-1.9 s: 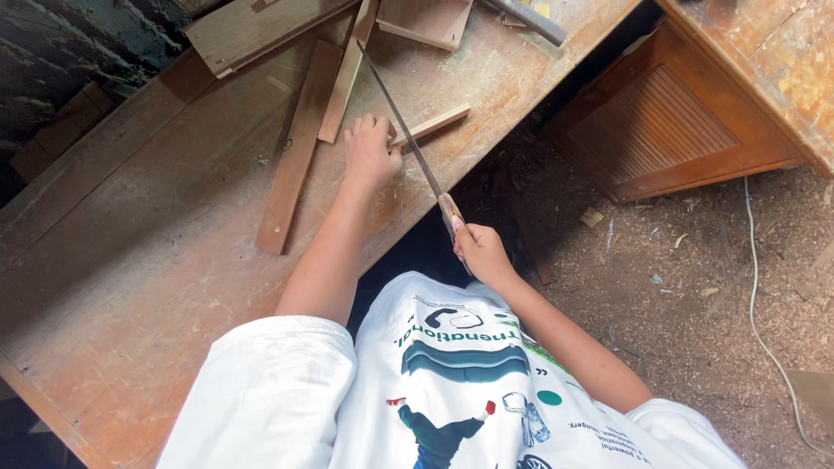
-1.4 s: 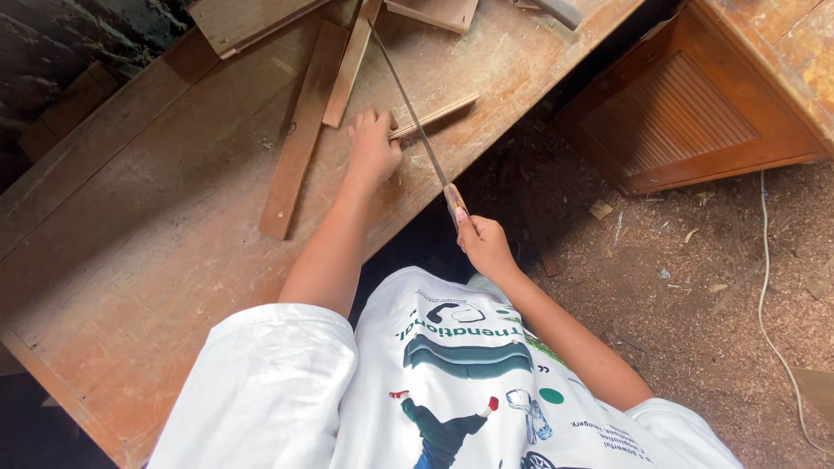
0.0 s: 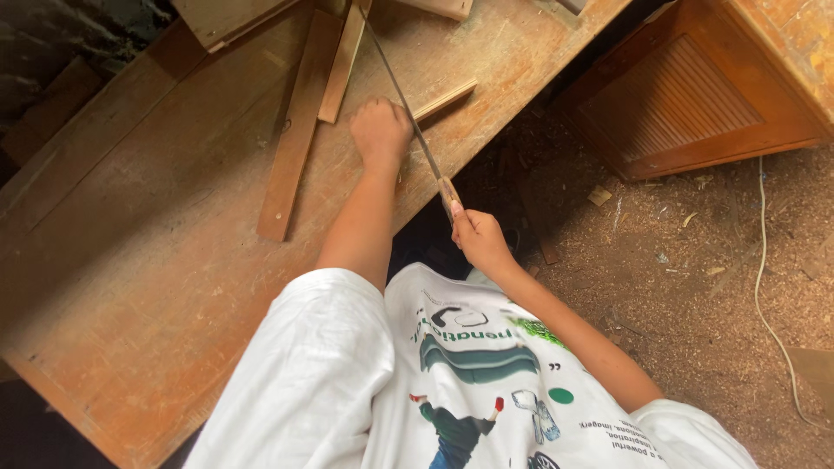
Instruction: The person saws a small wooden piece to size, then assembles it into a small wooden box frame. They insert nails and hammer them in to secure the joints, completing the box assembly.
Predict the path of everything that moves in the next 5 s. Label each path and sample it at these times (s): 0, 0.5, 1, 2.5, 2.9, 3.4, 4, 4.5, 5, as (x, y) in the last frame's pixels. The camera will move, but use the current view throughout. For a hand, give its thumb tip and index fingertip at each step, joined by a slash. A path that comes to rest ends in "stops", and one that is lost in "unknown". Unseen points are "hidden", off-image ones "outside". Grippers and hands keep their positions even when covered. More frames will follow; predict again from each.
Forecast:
hand saw with wooden handle: (420, 135) (417, 133) (424, 114) (447, 151) (441, 162) (458, 170) (434, 129) (437, 132) (453, 143)
small light wooden strip: (439, 103) (442, 109) (449, 86) (445, 69) (436, 84) (448, 89) (451, 93) (451, 95) (445, 86)
left hand: (394, 105)/(387, 112) (389, 99)/(380, 90) (398, 63)/(379, 26) (387, 54)/(374, 13) (402, 108)/(390, 97) (409, 120)/(399, 103) (411, 125)/(402, 108) stops
right hand: (454, 208)/(457, 241) (454, 206)/(456, 236) (456, 190)/(455, 220) (490, 231)/(492, 259) (487, 242)/(489, 270) (506, 246)/(511, 275) (483, 214)/(487, 244) (483, 207)/(485, 240) (495, 222)/(495, 253)

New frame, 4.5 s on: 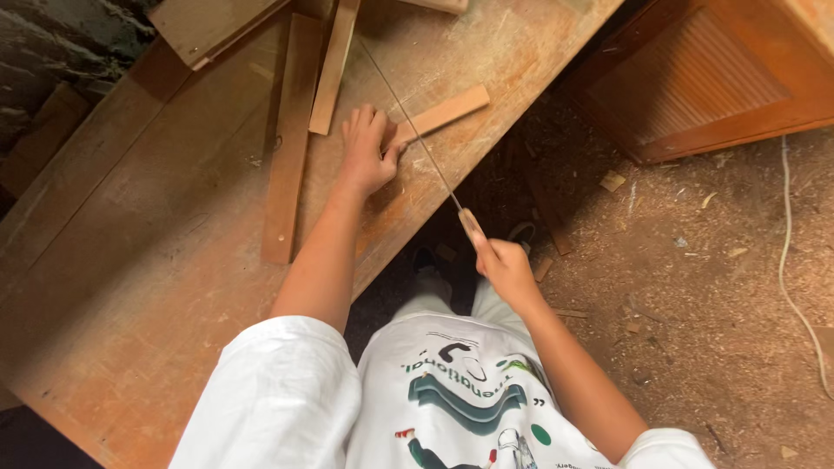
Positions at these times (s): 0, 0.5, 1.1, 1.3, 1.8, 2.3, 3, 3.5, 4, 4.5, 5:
hand saw with wooden handle: (429, 155) (447, 165) (446, 141) (444, 135) (444, 152) (423, 141) (410, 114) (406, 111) (411, 135) (409, 156) (403, 149)
small light wooden strip: (443, 113) (436, 104) (465, 118) (468, 113) (462, 124) (441, 109) (441, 76) (438, 66) (429, 57) (427, 84) (433, 106)
left hand: (403, 147)/(391, 132) (405, 146)/(390, 132) (421, 147)/(419, 131) (423, 146)/(422, 123) (406, 149)/(413, 131) (394, 142)/(395, 128) (387, 71)/(382, 96) (379, 61)/(376, 86) (375, 62)/(374, 86) (370, 78)/(370, 103) (370, 89)/(368, 112)
right hand: (480, 235)/(484, 269) (495, 249)/(495, 281) (485, 221)/(489, 256) (485, 216)/(490, 252) (484, 229)/(491, 262) (467, 223)/(476, 257) (441, 202)/(443, 236) (438, 195)/(440, 229) (446, 232)/(449, 262) (447, 242)/(451, 274) (441, 238)/(444, 270)

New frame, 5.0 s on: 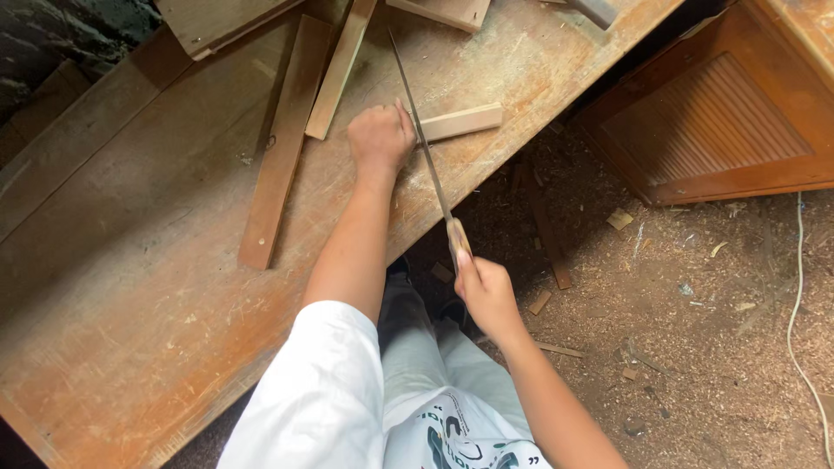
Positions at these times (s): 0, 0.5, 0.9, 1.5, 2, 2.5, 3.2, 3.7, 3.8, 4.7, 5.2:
hand saw with wooden handle: (431, 162) (428, 162) (431, 163) (436, 186) (448, 196) (436, 169) (432, 165) (440, 188) (447, 204) (441, 219) (452, 226)
small light wooden strip: (460, 122) (457, 110) (463, 121) (461, 106) (466, 112) (455, 99) (466, 122) (456, 99) (463, 117) (457, 114) (452, 95)
right hand: (464, 259)/(463, 294) (451, 257)/(451, 289) (463, 256)/(463, 290) (467, 284)/(466, 314) (472, 282)/(472, 313) (467, 254)/(466, 286) (461, 253)/(460, 286) (473, 290)/(474, 320) (476, 290)/(476, 320) (466, 318)/(463, 340) (484, 319)/(484, 345)

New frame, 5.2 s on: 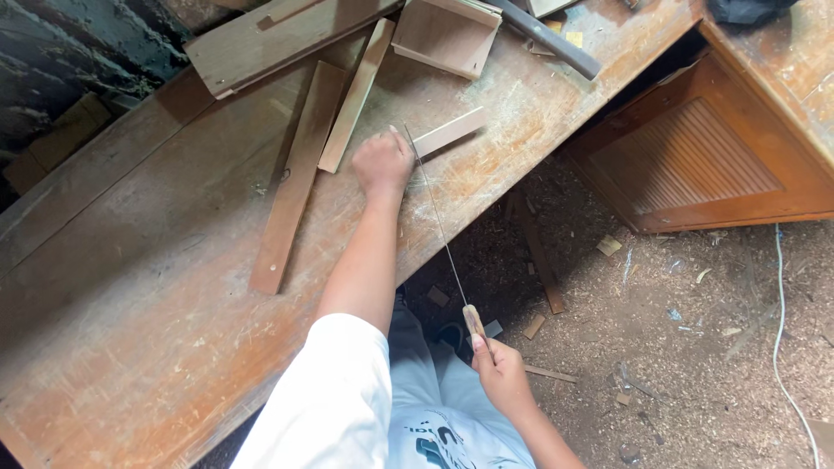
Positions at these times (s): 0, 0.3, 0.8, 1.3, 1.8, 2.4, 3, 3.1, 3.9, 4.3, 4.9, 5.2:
hand saw with wooden handle: (448, 250) (449, 249) (428, 179) (443, 247) (428, 183) (441, 232) (444, 236) (443, 229) (442, 289) (444, 292) (444, 288) (434, 284)
small light wooden strip: (448, 133) (450, 132) (457, 147) (454, 135) (459, 148) (447, 128) (450, 141) (455, 148) (447, 209) stops
left hand: (394, 130)/(393, 150) (397, 132)/(393, 150) (399, 133)/(395, 149) (398, 130)/(393, 146) (398, 129)/(393, 146) (393, 124)/(390, 141) (394, 126)/(390, 142) (398, 130)/(393, 142) (390, 199)/(383, 202) (390, 208)/(383, 211) (400, 207)/(393, 204) (398, 201)/(390, 204)
right hand: (479, 339)/(479, 366) (482, 337)/(485, 368) (458, 265)/(458, 297) (468, 346)/(467, 372) (449, 266)/(449, 299) (473, 322)/(474, 355) (478, 322)/(479, 358) (474, 313)/(475, 349) (477, 371)/(481, 401) (487, 373)/(492, 408) (480, 371)/(486, 407) (465, 368)/(463, 404)

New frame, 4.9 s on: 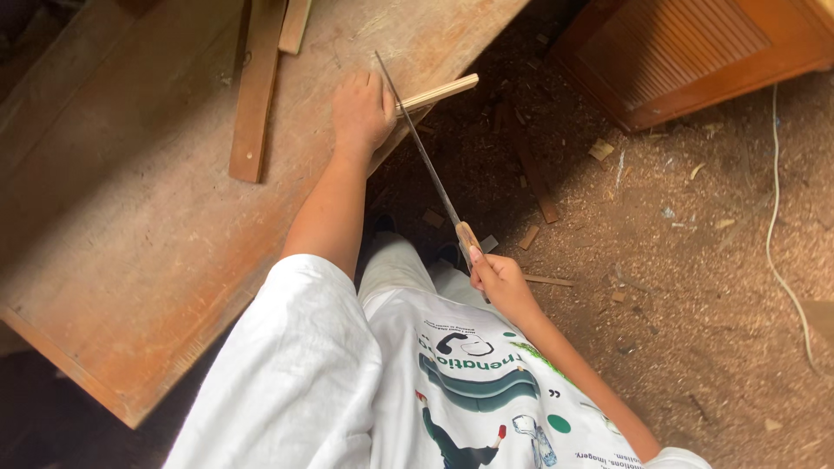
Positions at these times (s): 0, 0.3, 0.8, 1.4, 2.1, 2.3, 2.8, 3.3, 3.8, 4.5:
hand saw with wooden handle: (434, 175) (424, 171) (428, 153) (423, 147) (417, 146) (418, 143) (414, 147) (416, 143) (414, 166) (406, 131)
small light wooden strip: (437, 94) (434, 96) (460, 86) (461, 77) (459, 53) (461, 46) (450, 59) (444, 53) (448, 54) (439, 64)
left hand: (385, 92)/(377, 89) (382, 87)/(374, 92) (397, 60)/(384, 21) (407, 50)/(404, 32) (406, 23)/(401, 22) (402, 35)/(398, 31) (387, 49)/(385, 49) (384, 50)/(380, 49) (384, 49)/(381, 46) (383, 50)/(378, 53)
right hand: (473, 254)/(479, 288) (458, 252)/(457, 286) (437, 240)/(426, 271) (427, 229)/(417, 258) (422, 229)/(411, 259) (420, 233)/(411, 263) (422, 238)/(415, 271) (429, 234)/(422, 267) (428, 252)/(422, 281) (419, 217)/(413, 250)

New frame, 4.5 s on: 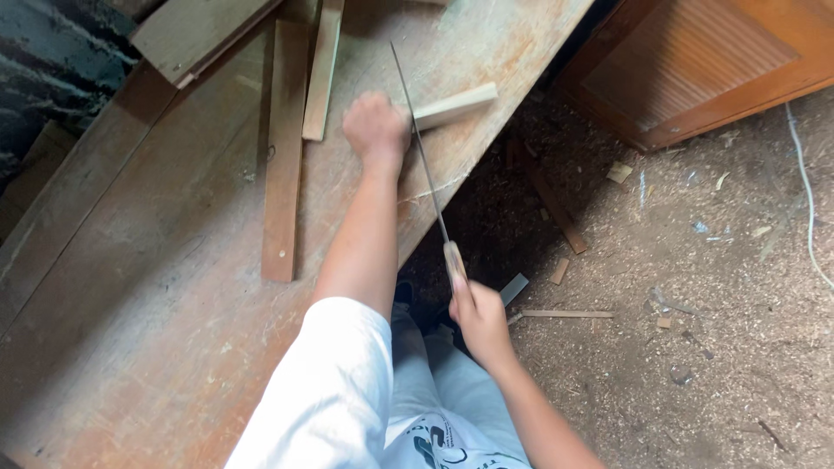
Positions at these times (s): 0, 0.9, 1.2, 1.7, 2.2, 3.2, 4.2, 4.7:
hand saw with wooden handle: (433, 185) (418, 113) (447, 218) (447, 210) (432, 183) (446, 212) (507, 187) outside
small light wooden strip: (455, 106) (459, 91) (464, 113) (461, 104) (456, 101) (459, 97) (514, 92) (514, 92)
left hand: (396, 101)/(390, 104) (394, 104)/(389, 106) (395, 102)/(390, 103) (394, 100)/(389, 100) (394, 101)/(389, 103) (396, 103)/(390, 102) (402, 107)/(390, 96) (477, 120)/(470, 100)
right hand: (459, 275)/(457, 311) (446, 206)/(443, 244) (471, 305)/(469, 338) (474, 305)/(471, 338) (457, 277)/(455, 309) (477, 306)/(477, 341) (541, 298)/(537, 320) (604, 113)/(621, 140)

